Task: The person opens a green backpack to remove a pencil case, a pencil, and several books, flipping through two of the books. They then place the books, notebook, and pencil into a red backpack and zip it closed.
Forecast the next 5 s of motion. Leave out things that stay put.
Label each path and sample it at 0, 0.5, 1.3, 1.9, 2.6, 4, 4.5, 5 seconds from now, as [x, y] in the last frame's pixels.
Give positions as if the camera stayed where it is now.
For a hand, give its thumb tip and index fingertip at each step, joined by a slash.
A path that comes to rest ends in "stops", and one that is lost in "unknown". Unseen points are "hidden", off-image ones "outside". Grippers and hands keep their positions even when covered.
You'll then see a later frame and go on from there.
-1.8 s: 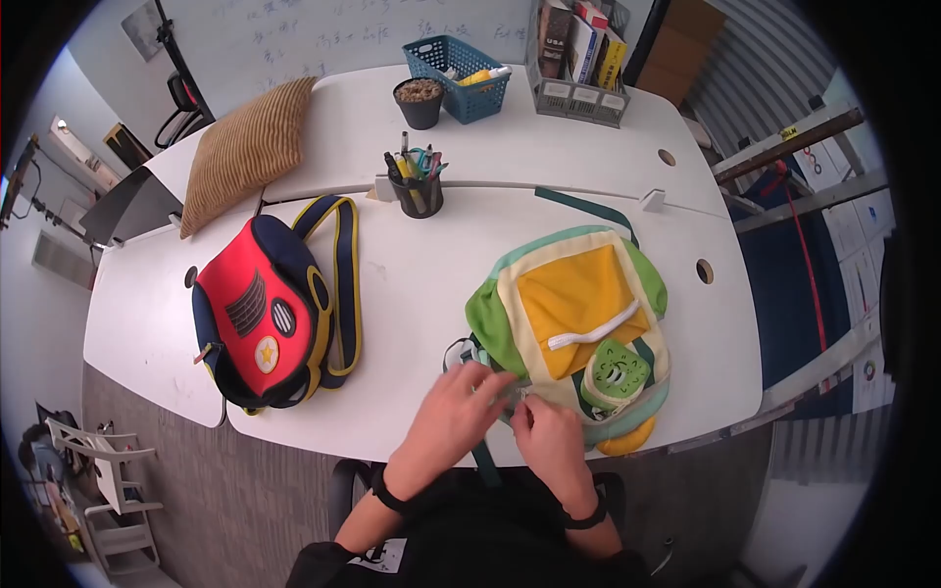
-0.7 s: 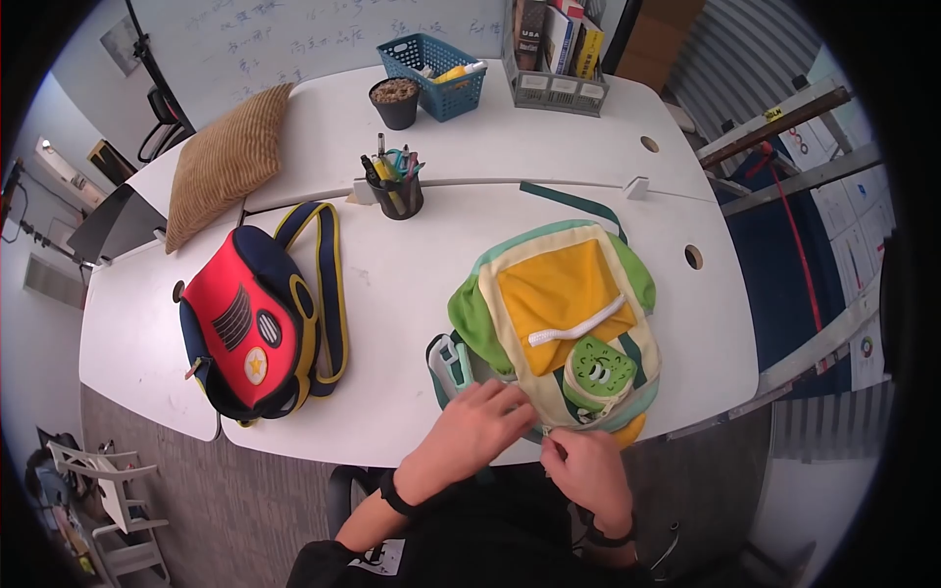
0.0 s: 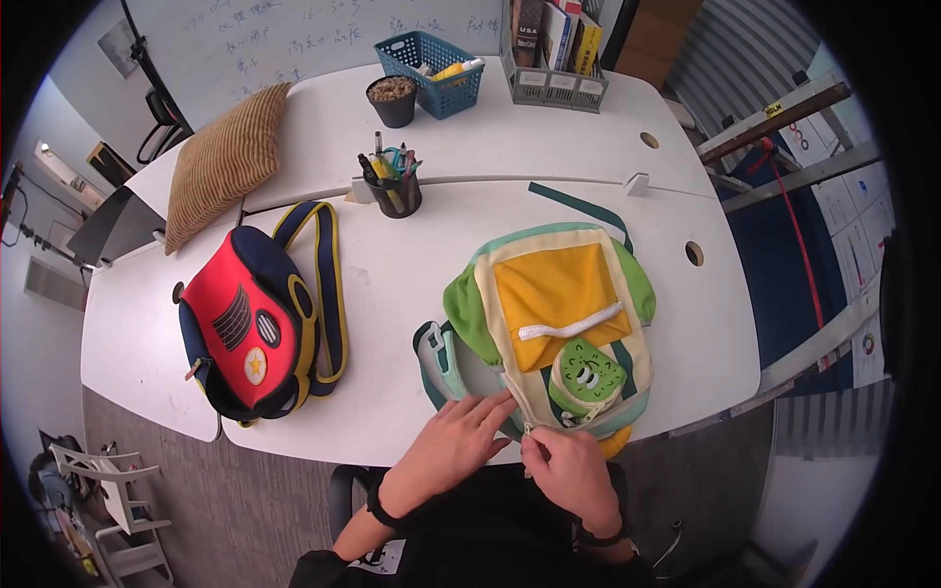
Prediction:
green and yellow backpack: [554, 328] [553, 324] [552, 327] [548, 334] [539, 343] [532, 336] [530, 336] [524, 340]
left hand: [500, 446]/[514, 400] [489, 448]/[514, 398] [489, 432]/[477, 420] [513, 459]/[514, 435] [481, 445]/[478, 402] [450, 355]/[446, 334] [470, 414]/[470, 377] [496, 384]/[507, 311]
right hand: [528, 440]/[534, 450] [527, 441]/[535, 450] [531, 457]/[541, 462] [526, 463]/[536, 467] [604, 436]/[609, 444] [622, 328]/[627, 336] [621, 400]/[619, 384] [620, 416]/[623, 409]

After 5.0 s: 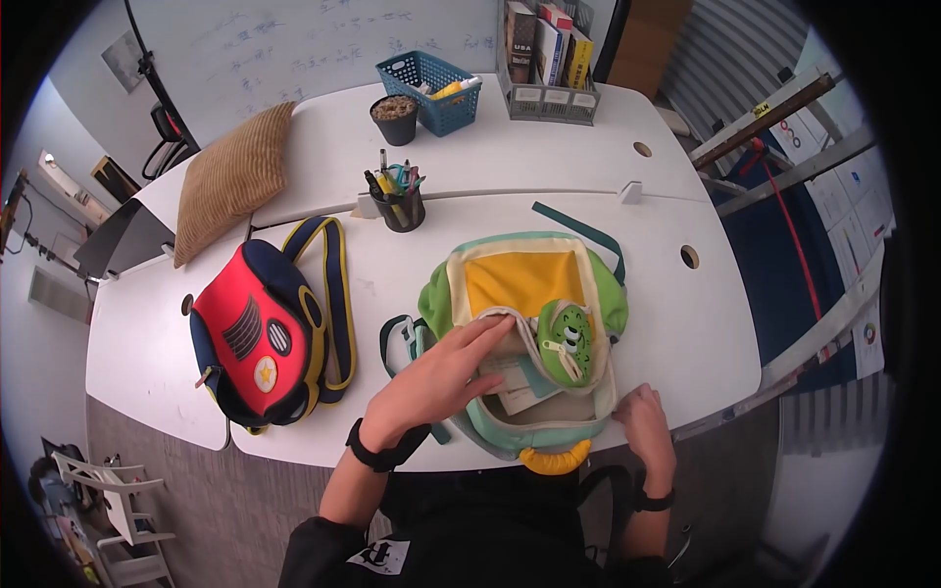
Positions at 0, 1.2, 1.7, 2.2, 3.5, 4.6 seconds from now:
teal pencil case: [538, 381] [538, 381] [538, 381] [545, 384] [498, 420] [369, 307]
red pencil: hidden [536, 400] [527, 375] [543, 361] [615, 403] [555, 327]
left hand: [499, 383]/[507, 313] [484, 405]/[481, 367] [483, 407]/[478, 371] [481, 412]/[476, 376] [432, 413]/[414, 375] [400, 413]/[387, 391]
right hand: [622, 416]/[625, 409] [548, 394]/[558, 367] [536, 398]/[561, 376] [538, 401]/[568, 377] [550, 475]/[585, 413] [527, 330]/[528, 326]

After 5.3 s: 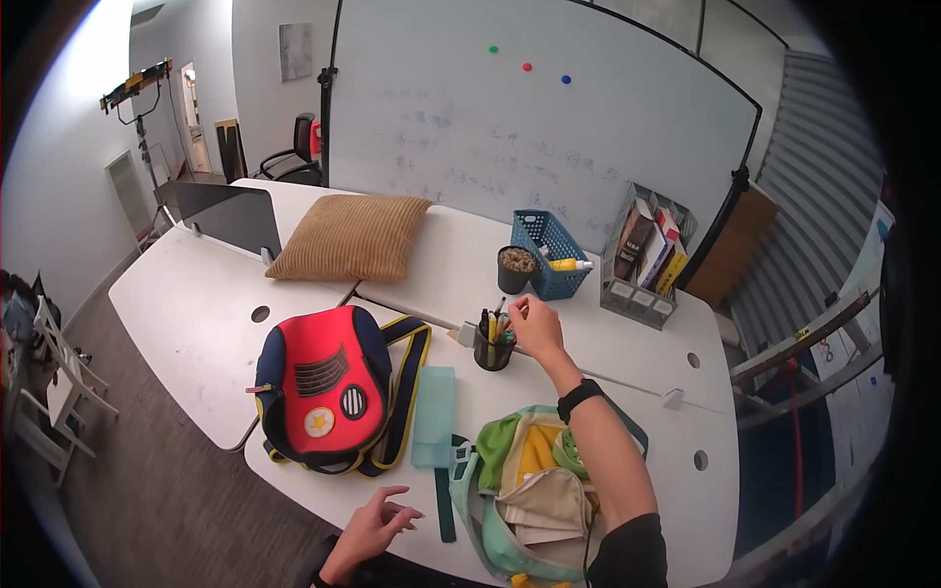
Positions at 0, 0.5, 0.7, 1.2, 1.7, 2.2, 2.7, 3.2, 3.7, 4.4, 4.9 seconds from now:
green and yellow backpack: [541, 485] [541, 485] [541, 485] [550, 490] [550, 490] [552, 490] [550, 488] [592, 481] [603, 487] stops
worn paperback book: [541, 517] [541, 517] [541, 517] [541, 517] [546, 513] [551, 509] [600, 534] [676, 539] [518, 495] [509, 498] [500, 498]
left hand: [411, 511]/[405, 492] [458, 533]/[463, 514] [471, 544]/[485, 540] [511, 533]/[526, 517] [502, 539]/[514, 518] [479, 513]/[479, 483] [502, 540]/[509, 495] [554, 539]/[563, 496] [486, 490]/[490, 478] [488, 513]/[468, 481] [498, 541]/[491, 507]
right hand: [512, 307]/[515, 311] [516, 338]/[522, 328] [557, 445]/[562, 433] [555, 543]/[568, 521] [568, 527]/[573, 517] [580, 520]/[580, 518] [634, 564]/[630, 542] [698, 586]/[703, 565] [524, 560]/[533, 534] [525, 524]/[517, 509] [471, 557]/[516, 504]

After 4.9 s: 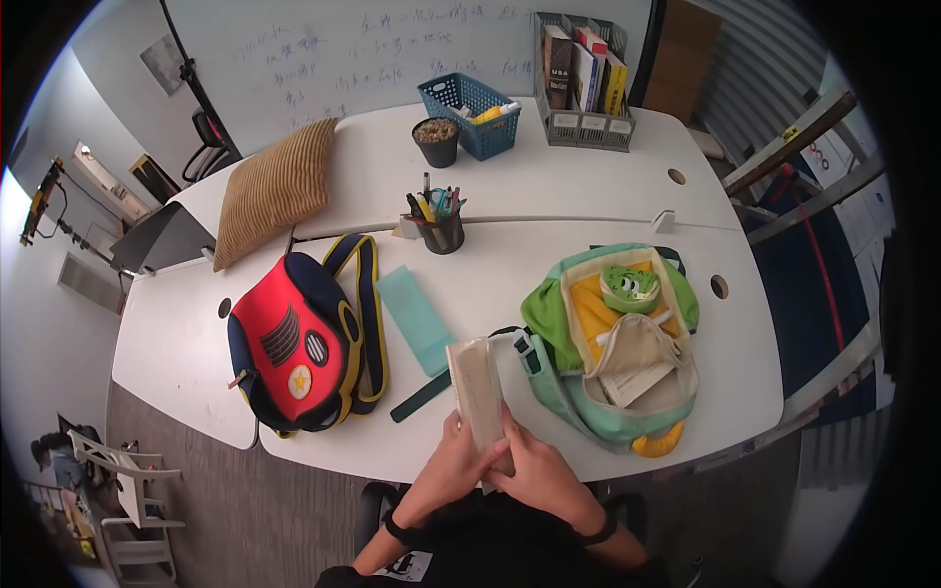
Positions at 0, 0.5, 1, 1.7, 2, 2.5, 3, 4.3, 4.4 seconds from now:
worn paperback book: [479, 400] [492, 416] [474, 414] [462, 413] [461, 411] stops
teal pen: hidden hidden hidden [456, 206] [458, 204] [496, 405] [514, 414] [564, 447] [566, 446]
left hand: [503, 445]/[486, 407] [465, 433]/[465, 426] [469, 463]/[465, 424] [486, 491]/[500, 429] [483, 492]/[500, 429] [489, 492]/[502, 429] [497, 494]/[505, 427] [500, 459]/[501, 437] [498, 456]/[497, 436]
right hand: [479, 472]/[509, 398] [531, 442]/[542, 423] [535, 442]/[551, 424] [469, 226]/[475, 208] [464, 198]/[466, 196] [535, 406]/[536, 401] [535, 435]/[540, 429] [552, 438]/[552, 420] [553, 439]/[555, 422]

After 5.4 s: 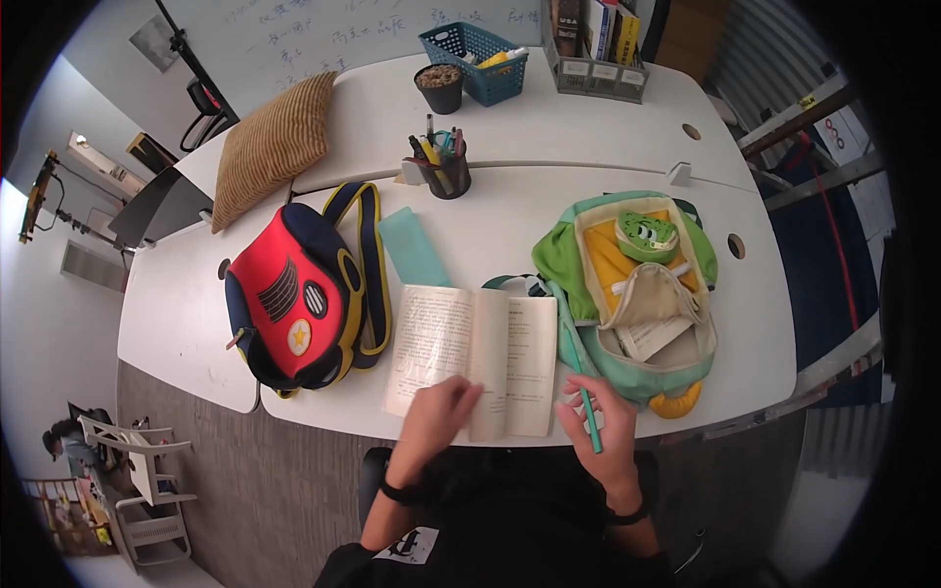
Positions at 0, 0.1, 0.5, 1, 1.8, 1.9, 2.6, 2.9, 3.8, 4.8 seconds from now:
teal pen: [582, 394] [570, 387] [546, 387] [552, 420] [533, 401] [534, 401] [565, 381] [525, 381] [483, 407] [516, 394]
left hand: [478, 388]/[467, 395] [446, 389]/[440, 401] [439, 386]/[428, 402] [495, 406]/[478, 387] [491, 415]/[468, 420] [488, 412]/[469, 417] [412, 401]/[407, 407] [419, 402]/[414, 405] [435, 394]/[436, 392] [445, 416]/[435, 421]
right hand: [565, 404]/[570, 381] [555, 405]/[559, 378] [538, 403]/[537, 384] [533, 409]/[531, 397] [523, 414]/[524, 399] [524, 412]/[525, 397] [547, 389]/[548, 369] [507, 406]/[513, 388] [465, 450]/[476, 435] [476, 431]/[499, 409]

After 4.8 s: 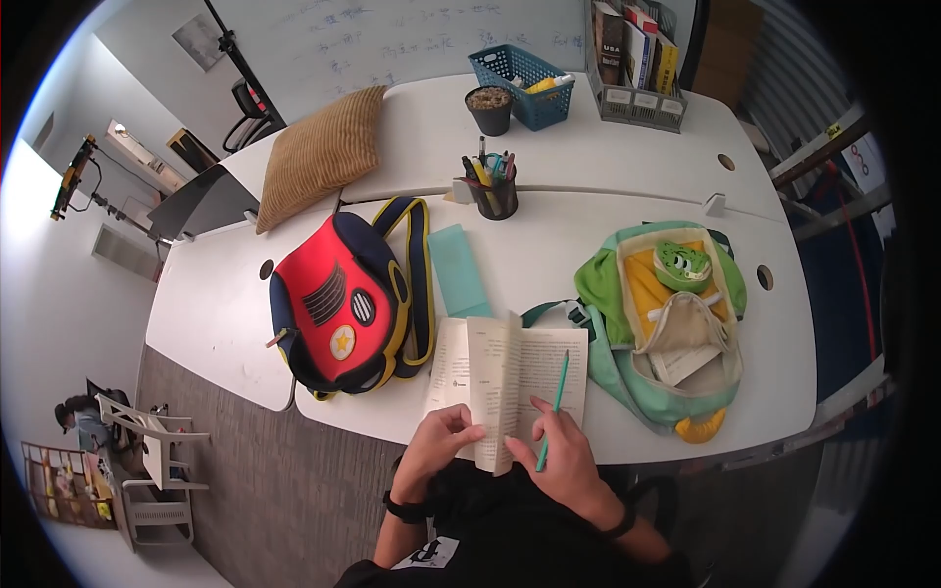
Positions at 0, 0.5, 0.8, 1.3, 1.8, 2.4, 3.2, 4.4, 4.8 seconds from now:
teal pen: [554, 410] [582, 417] [577, 416] [596, 402] [478, 417] [483, 407] [493, 378] [481, 424] [486, 429]
left hand: [482, 428]/[472, 432] [455, 402]/[445, 396] [541, 437]/[524, 415] [530, 451]/[515, 409] [541, 439]/[546, 400] unknown
right hand: [513, 444]/[536, 424] [552, 425]/[570, 435] [545, 428]/[562, 436] [550, 414]/[575, 423] [474, 432]/[477, 414] [485, 416]/[488, 403] [491, 412]/[496, 401] [490, 444]/[488, 428] [492, 444]/[492, 432]

